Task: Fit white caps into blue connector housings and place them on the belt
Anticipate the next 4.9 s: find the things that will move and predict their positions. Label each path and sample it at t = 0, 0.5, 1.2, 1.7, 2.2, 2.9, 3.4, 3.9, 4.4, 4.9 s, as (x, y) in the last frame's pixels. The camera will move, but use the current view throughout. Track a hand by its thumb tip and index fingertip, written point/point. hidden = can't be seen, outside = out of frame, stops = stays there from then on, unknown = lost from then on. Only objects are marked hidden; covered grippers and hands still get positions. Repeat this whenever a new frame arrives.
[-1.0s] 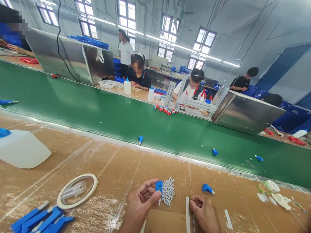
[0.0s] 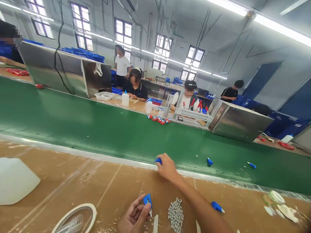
blue connector housing: (148, 201) (160, 213) (172, 208) (165, 199) (168, 205) (164, 198) (166, 201) (175, 215) (177, 219) (177, 220)
blue connector housing: (159, 161) (218, 206) stops
blue connector housing: (209, 162) (209, 162) (201, 159) (206, 200) stops
small white cap: hidden hidden hidden hidden hidden hidden hidden (186, 222) (182, 228) (181, 230)
left hand: (149, 204)/(145, 198) (162, 214)/(157, 205) (169, 209)/(171, 201) (163, 199)/(166, 193) (165, 203)/(168, 197) (163, 197)/(164, 193) (164, 198)/(167, 194) (173, 214)/(175, 207) (175, 219)/(177, 211) (175, 222)/(176, 211)
right hand: (157, 163)/(158, 158) (218, 201)/(211, 199) (195, 160)/(196, 156) (201, 199)/(197, 197) (188, 208)/(185, 212) unknown

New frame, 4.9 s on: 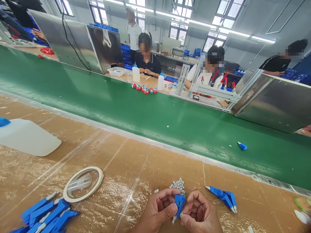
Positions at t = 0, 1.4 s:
left hand: (175, 207)/(180, 194) (176, 214)/(180, 200)
right hand: (181, 214)/(187, 205) (179, 221)/(179, 197)

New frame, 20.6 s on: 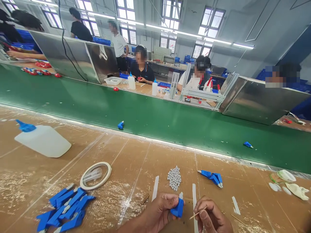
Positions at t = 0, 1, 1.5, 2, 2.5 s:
blue connector housing: (178, 207) (178, 210) (176, 207) (169, 193) (164, 183)
left hand: (181, 198)/(181, 208) (180, 201)/(179, 213) (180, 200)/(182, 209) (171, 185)/(173, 189) (167, 177)/(168, 179)

